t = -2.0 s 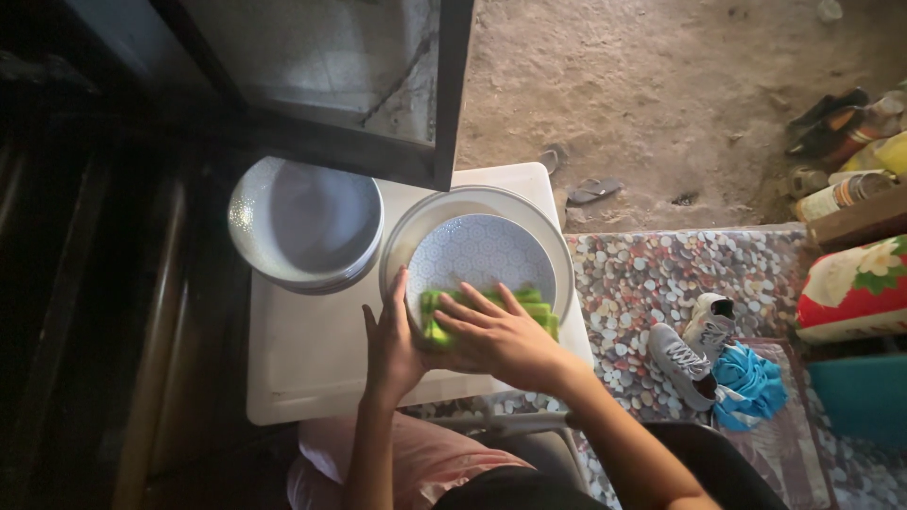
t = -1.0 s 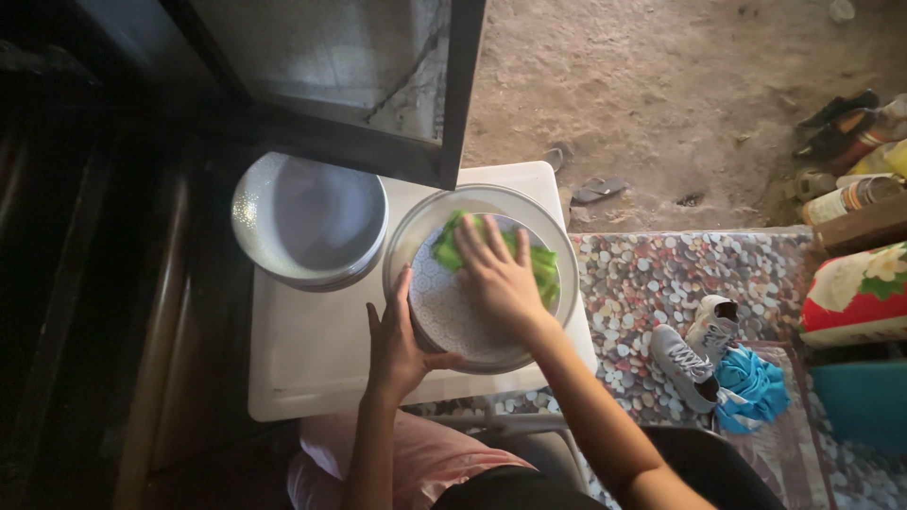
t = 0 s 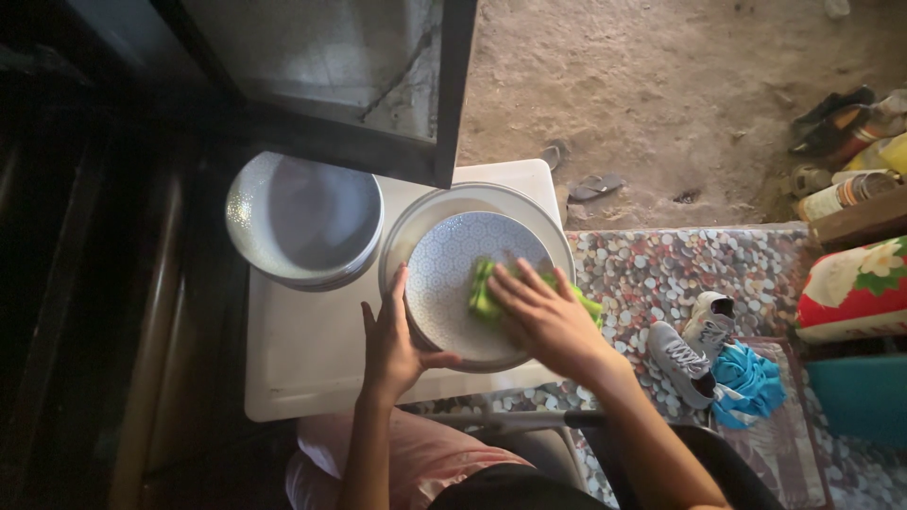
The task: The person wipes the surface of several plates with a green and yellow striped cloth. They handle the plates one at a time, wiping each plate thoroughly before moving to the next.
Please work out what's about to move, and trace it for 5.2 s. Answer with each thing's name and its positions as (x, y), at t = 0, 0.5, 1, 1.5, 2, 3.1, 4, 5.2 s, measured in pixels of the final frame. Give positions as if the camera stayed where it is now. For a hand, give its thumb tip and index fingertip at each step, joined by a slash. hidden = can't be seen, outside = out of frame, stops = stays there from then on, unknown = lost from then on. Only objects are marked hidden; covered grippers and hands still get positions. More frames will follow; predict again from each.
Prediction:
green and yellow striped cloth: (533, 297) (497, 253) (471, 304) (519, 313) (522, 251) (524, 300) (478, 270) (501, 247)
right hand: (521, 327)/(486, 283) (467, 270)/(458, 226) (431, 360)/(415, 290) (516, 343)/(470, 300) (489, 269)/(482, 224) (504, 326)/(473, 289) (443, 299)/(422, 254) (473, 264)/(457, 221)

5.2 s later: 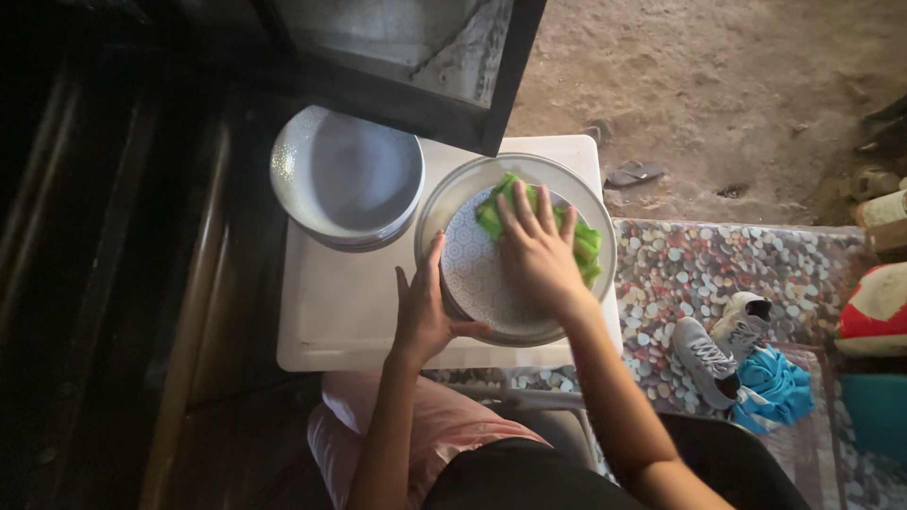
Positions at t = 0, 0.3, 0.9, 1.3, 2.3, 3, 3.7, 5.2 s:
green and yellow striped cloth: (540, 228) (506, 257) (543, 262) (538, 266) (543, 216) (503, 281) (558, 233) (560, 240)
right hand: (509, 243)/(497, 197) (463, 322)/(458, 235) (519, 294)/(502, 239) (558, 258)/(578, 214) (524, 236)/(512, 195) (477, 327)/(454, 274) (539, 255)/(530, 208) (539, 261)/(528, 215)

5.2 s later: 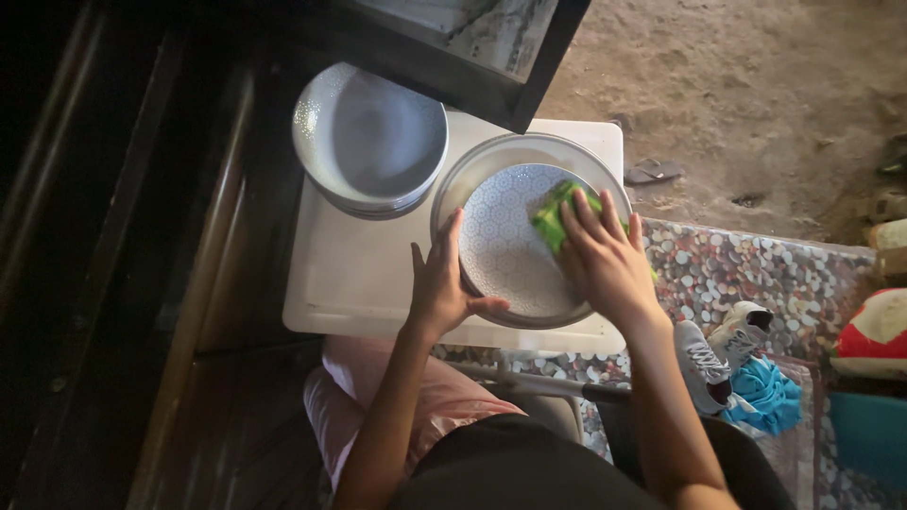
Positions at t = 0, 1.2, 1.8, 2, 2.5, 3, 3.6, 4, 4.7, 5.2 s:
green and yellow striped cloth: (590, 234) (581, 274) (557, 216) (522, 230) (539, 278) (589, 263) (551, 219) (523, 261) (588, 258) (557, 217)
right hand: (565, 253)/(560, 205) (569, 305)/(537, 256) (530, 230)/(521, 181) (487, 259)/(473, 202) (536, 323)/(491, 268) (576, 289)/(548, 242) (514, 228)/(512, 181) (470, 320)/(473, 240) (564, 284)/(548, 234) (526, 231)/(517, 183)

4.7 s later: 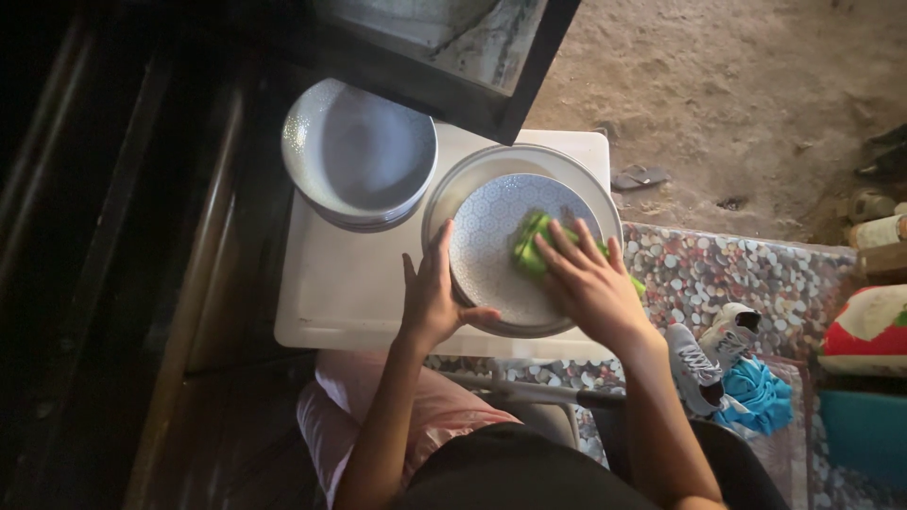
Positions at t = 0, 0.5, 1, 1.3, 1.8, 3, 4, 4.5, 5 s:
green and yellow striped cloth: (574, 259) (543, 220) (514, 272) (541, 286) (572, 236) (561, 285) (512, 252) (552, 286) (569, 231)
right hand: (552, 286)/(534, 237) (512, 235)/(502, 188) (470, 322)/(467, 256) (535, 320)/(490, 276) (544, 256)/(535, 211) (556, 316)/(510, 270) (465, 319)/(462, 237) (551, 319)/(504, 273) (540, 250)/(531, 206)

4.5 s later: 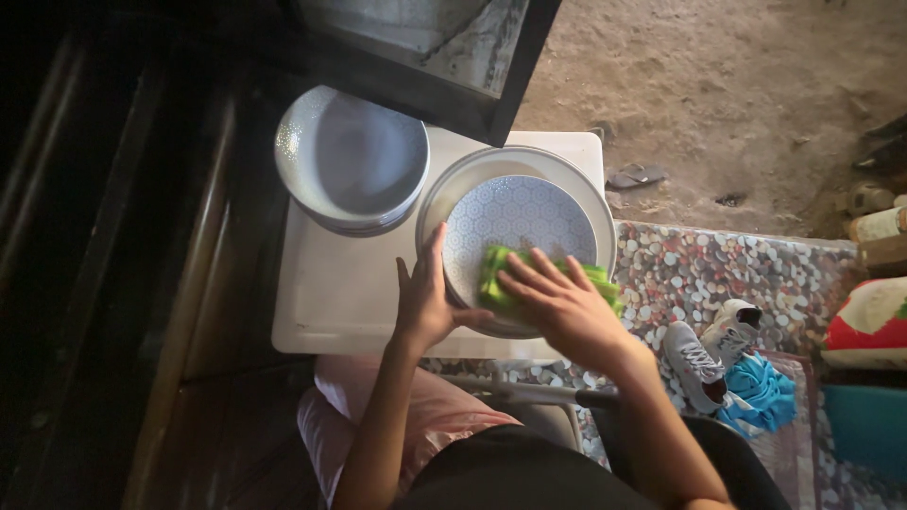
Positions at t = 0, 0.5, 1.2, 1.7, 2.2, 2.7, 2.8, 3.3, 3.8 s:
green and yellow striped cloth: (547, 286) (563, 231) (511, 277) (567, 267) (539, 221) (522, 264) (520, 261) (521, 280) (524, 282)
left hand: (500, 320)/(443, 226) (500, 320)/(442, 226) (497, 320)/(442, 227) (501, 321)/(443, 226) (501, 320)/(443, 225) (498, 315)/(440, 223) (496, 316)/(437, 222) (494, 330)/(438, 228) (503, 345)/(423, 231)
right hand: (547, 319)/(498, 275) (535, 250)/(525, 207) (477, 326)/(463, 268) (556, 304)/(522, 252) (509, 238)/(497, 191) (485, 313)/(476, 251) (499, 284)/(490, 243) (577, 269)/(591, 246) (593, 263)/(595, 247)

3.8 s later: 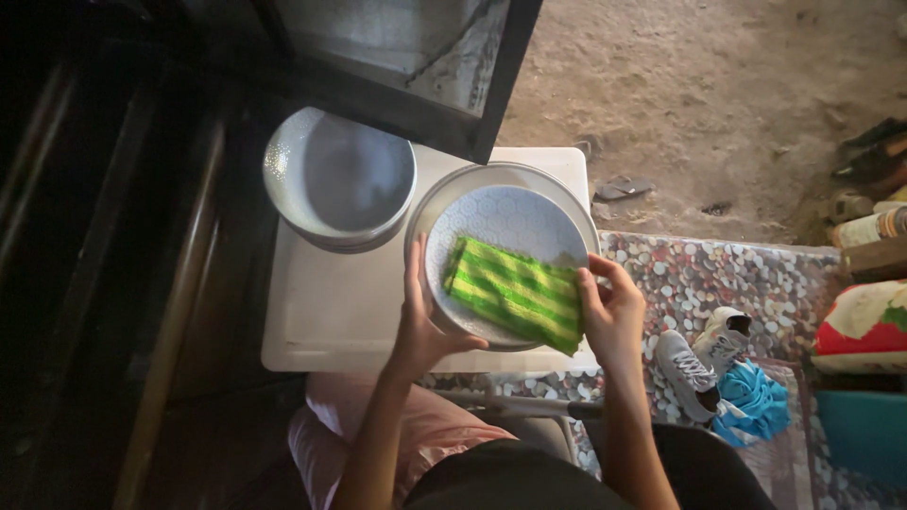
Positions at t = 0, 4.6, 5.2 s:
green and yellow striped cloth: (517, 292) (541, 255) (537, 255)
right hand: (584, 272)/(586, 256) (507, 280)/(500, 244) (507, 283)/(498, 243)

